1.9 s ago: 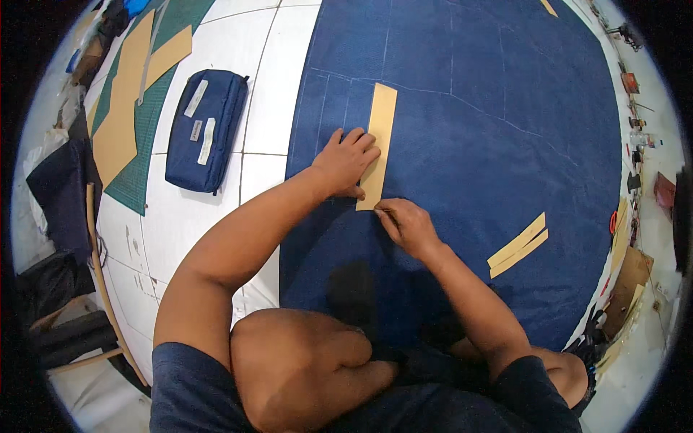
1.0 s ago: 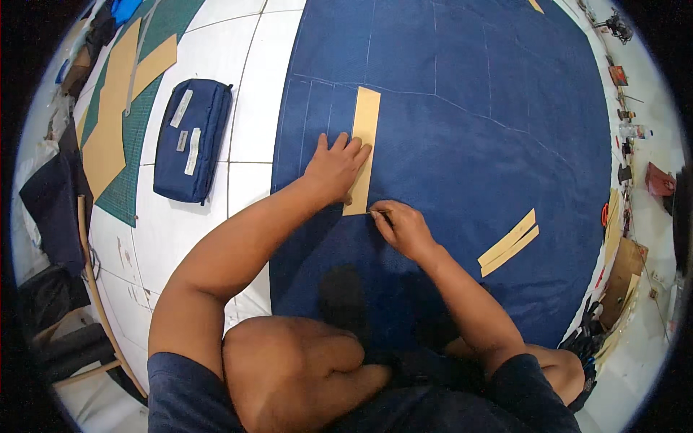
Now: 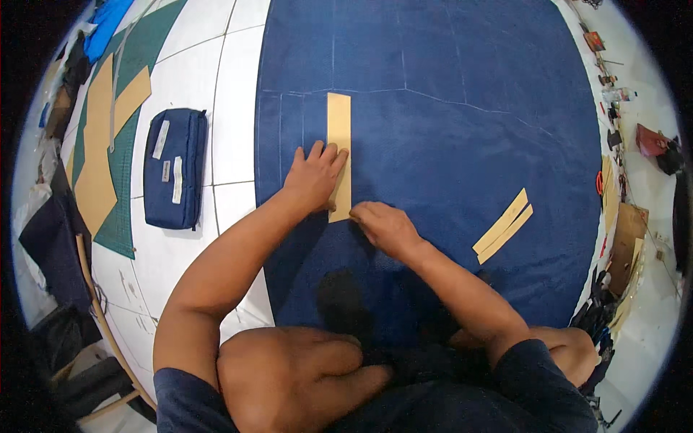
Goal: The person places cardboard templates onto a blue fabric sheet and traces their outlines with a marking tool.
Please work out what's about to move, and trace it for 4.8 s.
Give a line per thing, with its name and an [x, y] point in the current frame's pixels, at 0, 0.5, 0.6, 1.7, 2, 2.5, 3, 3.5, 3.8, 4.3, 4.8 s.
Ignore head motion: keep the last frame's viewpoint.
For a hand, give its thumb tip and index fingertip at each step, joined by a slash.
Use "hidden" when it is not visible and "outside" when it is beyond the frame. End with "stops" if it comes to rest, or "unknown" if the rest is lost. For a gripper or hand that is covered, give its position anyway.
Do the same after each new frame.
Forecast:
long straight cardboard template strip: [340, 157] [352, 162] [361, 162] stops
thin marking tool: [355, 219] [384, 194] [382, 195] [377, 196] stops
left hand: [331, 204]/[343, 147] [345, 207]/[355, 147] [356, 205]/[363, 147] [351, 162]/[351, 122] [351, 163]/[353, 118] stops
right hand: [360, 216]/[355, 207] [367, 207]/[373, 187] [368, 208]/[372, 190] stops

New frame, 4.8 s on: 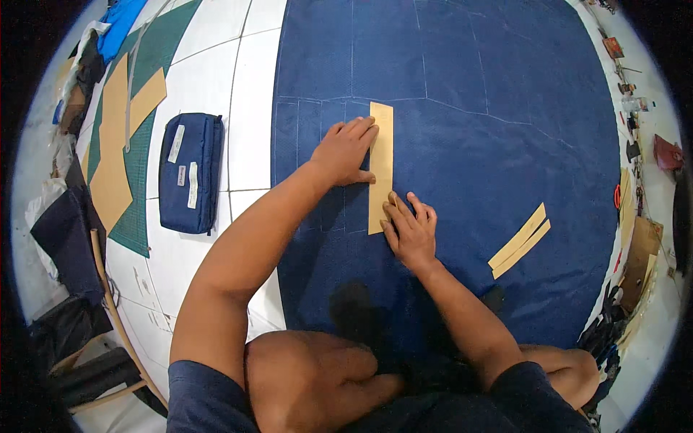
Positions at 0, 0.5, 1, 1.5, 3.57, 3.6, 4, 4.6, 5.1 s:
thin marking tool: [395, 204] [395, 205] [395, 206] [396, 206] [390, 105] [393, 105] [402, 110] [400, 113] [398, 142]

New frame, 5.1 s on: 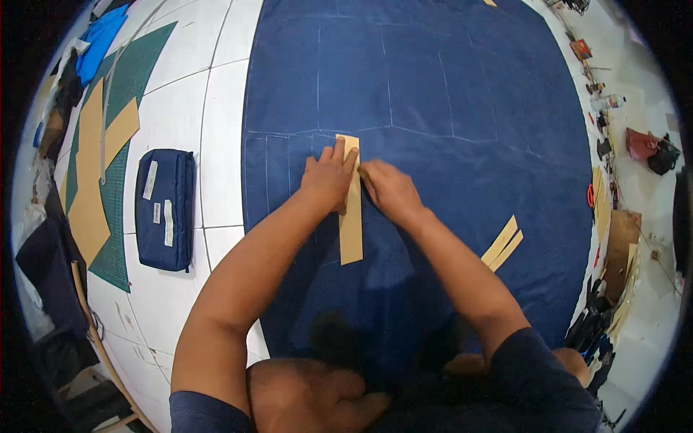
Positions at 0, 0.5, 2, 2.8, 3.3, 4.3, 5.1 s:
thin marking tool: [364, 172] [360, 213] [363, 246] [372, 240] [370, 255] [352, 264] [354, 264]
left hand: [339, 211]/[354, 147] [336, 210]/[351, 145] [342, 242]/[349, 202] [342, 241]/[353, 196] stops
right hand: [365, 177]/[363, 170] [364, 221]/[361, 212] [357, 249]/[354, 240] [371, 237]/[370, 231] [368, 253]/[368, 247] [350, 265]/[350, 257] [352, 266]/[351, 258]

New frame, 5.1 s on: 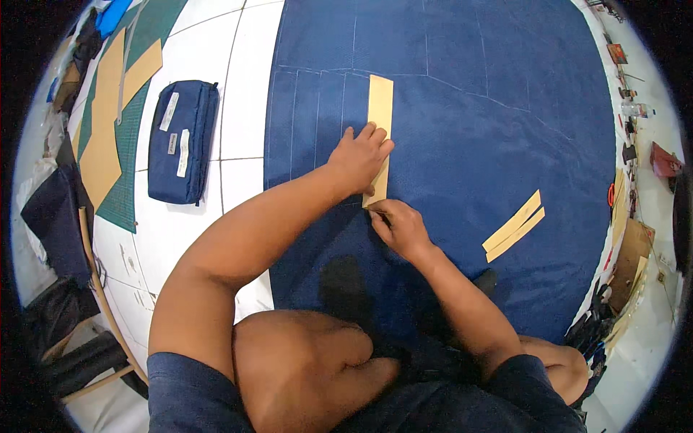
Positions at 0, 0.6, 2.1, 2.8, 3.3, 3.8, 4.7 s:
long straight cardboard template strip: [379, 140] [377, 140] [379, 141] [406, 157] [425, 160] stops
thin marking tool: [376, 211] [383, 209] [394, 204] [438, 179] [572, 200] [500, 138] [583, 185]
left hand: [367, 188]/[385, 141] [367, 189]/[385, 141] [365, 189]/[384, 141] [389, 206]/[406, 162] [368, 137]/[364, 130] [282, 161]/[272, 160] [306, 162]/[309, 140]
right hand: [373, 213]/[373, 204] [381, 210]/[381, 203] [393, 205]/[393, 198] [427, 177]/[427, 168] [562, 203]/[567, 198] [495, 146]/[497, 140] [584, 174]/[584, 175]

